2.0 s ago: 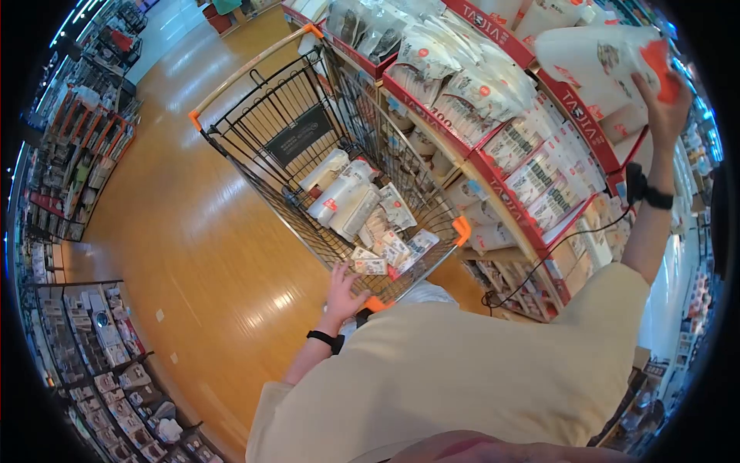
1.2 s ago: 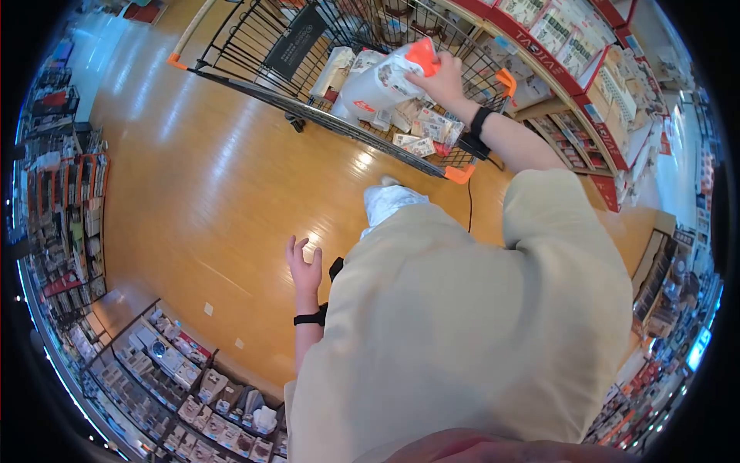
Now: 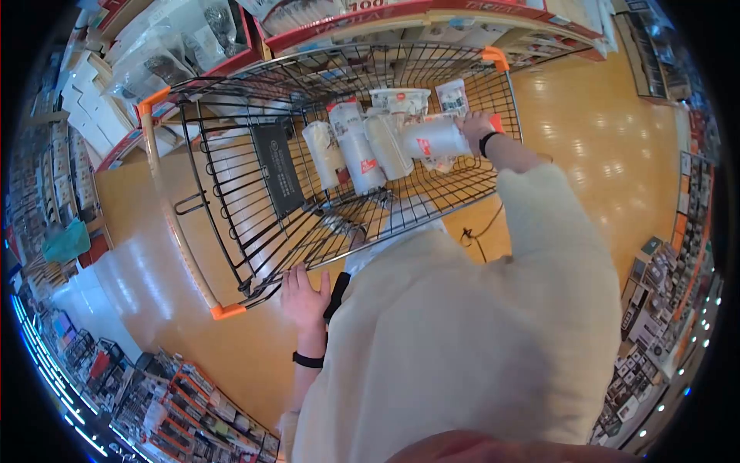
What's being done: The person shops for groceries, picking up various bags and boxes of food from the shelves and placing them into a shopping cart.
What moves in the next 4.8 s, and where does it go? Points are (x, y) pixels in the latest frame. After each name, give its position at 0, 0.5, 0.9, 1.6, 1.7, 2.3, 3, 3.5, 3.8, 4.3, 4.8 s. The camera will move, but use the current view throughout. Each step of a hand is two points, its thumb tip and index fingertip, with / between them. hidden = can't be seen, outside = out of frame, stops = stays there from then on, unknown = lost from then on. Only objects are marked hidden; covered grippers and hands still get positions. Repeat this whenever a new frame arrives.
wire shopping cart with orange corners: (335, 162) (328, 158) (336, 156) (341, 155) (339, 154) (327, 151) (339, 156) (336, 160) (338, 148) (332, 143) (332, 136)
sleeve of plastic cups with red top: (449, 135) (437, 132) (338, 160) stops
bunch of white printed bags marked 100: outside outside outside outside outside outside outside (461, 92) (436, 143) (249, 221) (249, 221)
left hand: (325, 272)/(300, 264) (323, 255)/(314, 253) (321, 254)/(312, 257) (318, 255)/(308, 262) (318, 255)/(309, 261) (315, 257)/(307, 261) (317, 254)/(304, 263) (316, 253)/(306, 260) (318, 255)/(304, 262) (315, 262)/(303, 272) (300, 285)/(282, 285)
right hand: (478, 155)/(459, 117) (455, 153)/(463, 122) (361, 189)/(355, 177) outside outside outside outside (465, 79)/(476, 64) (440, 112)/(443, 95) (446, 91)/(462, 81) (488, 186)/(503, 180)

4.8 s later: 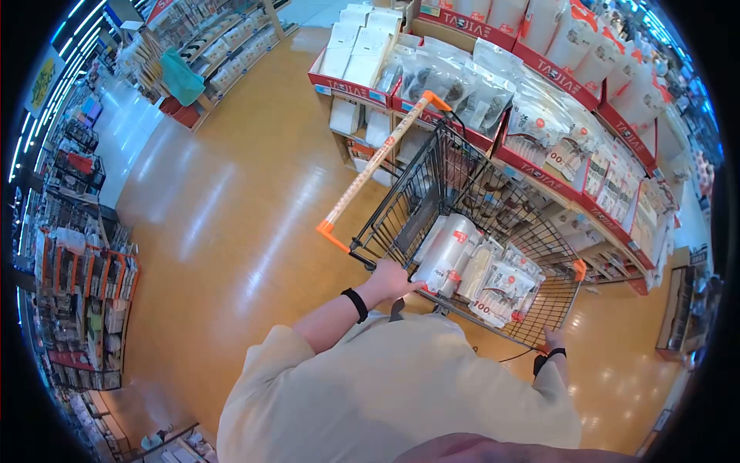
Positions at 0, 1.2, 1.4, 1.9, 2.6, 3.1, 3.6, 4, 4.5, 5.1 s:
wire shopping cart with orange corners: (457, 237) (343, 212) (328, 204) (289, 186) (297, 178) (301, 183) (297, 176) (295, 160) (308, 163) (299, 172)
stack of flat white packets: (367, 58) (367, 58) (367, 58) (367, 58) (367, 58) (376, 63) (383, 46) (382, 71) (330, 197) (316, 204)
left hand: (422, 289)/(394, 283) (331, 268)/(308, 252) (324, 264)/(299, 250) (307, 250)/(280, 239) (352, 262)/(318, 264) (357, 265)/(331, 277) (350, 275)/(337, 287) (352, 213)/(343, 234) (373, 242)/(358, 250) (346, 266)/(343, 269)
right hand: (547, 324)/(553, 329) (445, 302)/(446, 295) (422, 290)/(422, 285) (396, 281)/(405, 283) (374, 82)/(381, 88) (375, 76)/(396, 74) (384, 59)/(394, 54) (387, 93)/(403, 86) (335, 198)/(341, 192) (445, 96)/(468, 83)

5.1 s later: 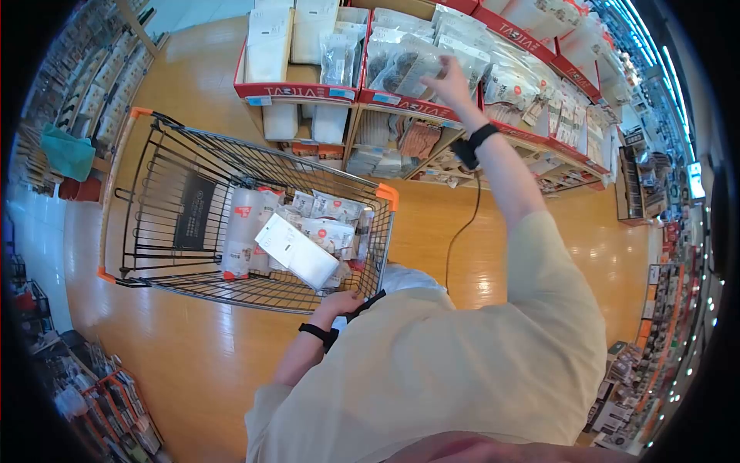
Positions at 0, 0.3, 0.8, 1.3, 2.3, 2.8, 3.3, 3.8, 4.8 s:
wire shopping cart with orange corners: (252, 220) (251, 218) (249, 234) (248, 225) (240, 220) (245, 226) (252, 223) (245, 231) (244, 233)
clear bags of steel scourers: (410, 69) (411, 66) (401, 70) (351, 140) (314, 219) stops
stack of flat white packets: (268, 46) (268, 46) (268, 46) (268, 46) (268, 46) (268, 46) (268, 46) (314, 68) (267, 246)
left hand: (364, 301)/(356, 301) (358, 301)/(351, 304) (341, 293)/(334, 296) (339, 289)/(333, 295) (335, 288)/(325, 294) (330, 286)/(320, 292) (318, 289)/(309, 289) (328, 293)/(309, 294) (330, 289)/(320, 291)
right hand: (420, 80)/(441, 59) (428, 77)/(434, 38) (421, 74)/(422, 56) (377, 150)/(387, 141) (376, 210)/(386, 180) (369, 228)/(377, 192) (346, 81)/(357, 81) (320, 79)/(325, 79) (293, 259)/(290, 242)

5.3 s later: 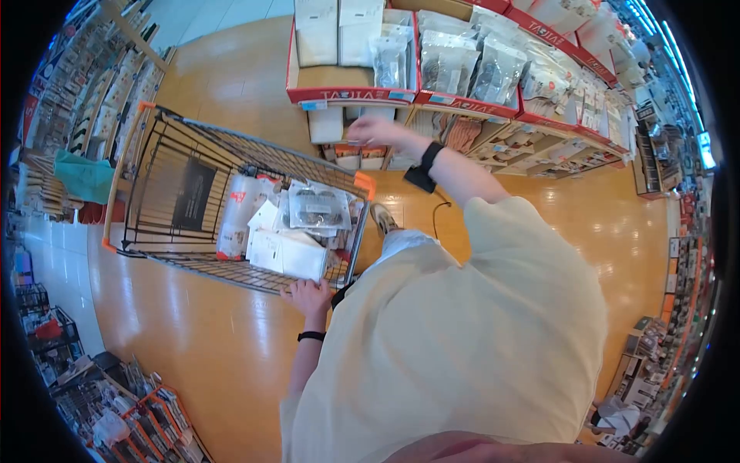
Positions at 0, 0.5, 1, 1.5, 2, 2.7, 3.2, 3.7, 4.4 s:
wire shopping cart with orange corners: (243, 208) (238, 202) (233, 199) (207, 208) (218, 217) (295, 232) (399, 234) (517, 247) (587, 265)
clear bags of steel scourers: (446, 64) (444, 62) (422, 46) (258, 175) (301, 198) stops
left hand: (319, 279)/(313, 287) (307, 271)/(299, 279) (289, 262)/(282, 271) (287, 270)/(283, 277) (291, 287)/(284, 294) (404, 265)/(373, 260) (478, 262)/(456, 263) (540, 260)/(524, 258) (589, 271)/(583, 274)
right hand: (350, 133)/(349, 134) (444, 71)/(461, 69) (429, 51)/(438, 43) (281, 168)/(298, 177) (381, 248)/(394, 247) (510, 349)/(506, 356) (529, 346)/(528, 349) (559, 329)/(555, 330) (611, 324)/(607, 326)

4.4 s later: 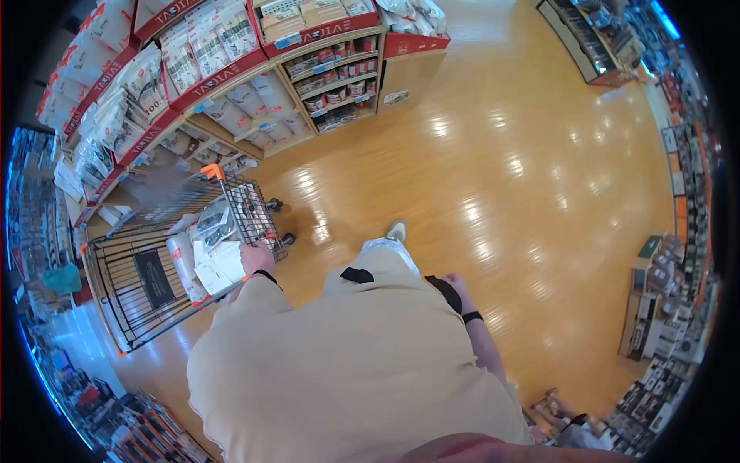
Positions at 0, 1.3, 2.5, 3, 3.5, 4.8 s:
wire shopping cart with orange corners: (187, 257) (289, 206) (376, 140) (379, 121) (400, 100) (482, 87)
red and white cylindrical canister: hidden outside outside outside outside (487, 86)
left hand: (256, 243)/(250, 249) (424, 201)/(411, 201) (470, 160)/(464, 169) (480, 134)/(481, 141) (496, 107)/(494, 115) (526, 75)/(521, 84)
right hand: (442, 275)/(446, 276) (482, 183)/(480, 179) (515, 144)/(516, 149) (493, 77)/(491, 79) outside (501, 66)/(475, 56)

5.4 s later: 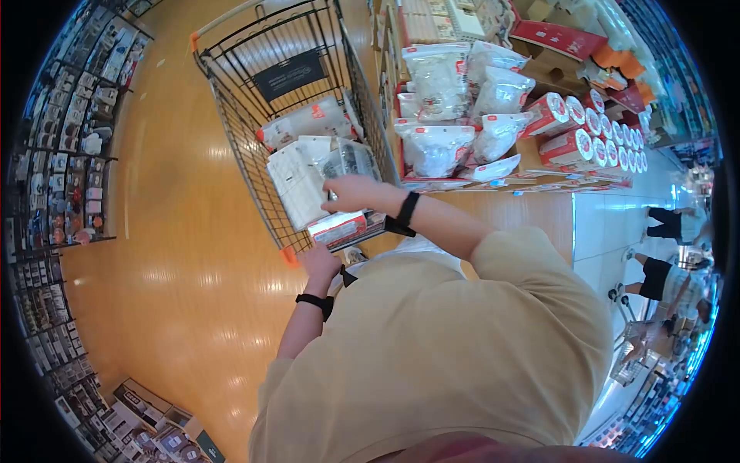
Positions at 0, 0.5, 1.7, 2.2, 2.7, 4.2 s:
wire shopping cart with orange corners: (303, 133) (315, 124) (312, 143) (304, 148) (343, 159) (442, 310)
red and white cylindrical canister: (543, 115) (549, 109) (465, 130) (360, 217) (394, 247) hidden
left hand: (336, 259)/(322, 251) (341, 249)/(327, 244) (378, 254)/(366, 232) (378, 266)/(369, 244) (400, 275)/(378, 262) (470, 335)/(460, 338)
right hand: (324, 209)/(331, 192) (546, 95)/(565, 95) (486, 144)/(507, 105) (389, 225)/(378, 213) (495, 280)/(494, 278) (530, 373)/(529, 373)

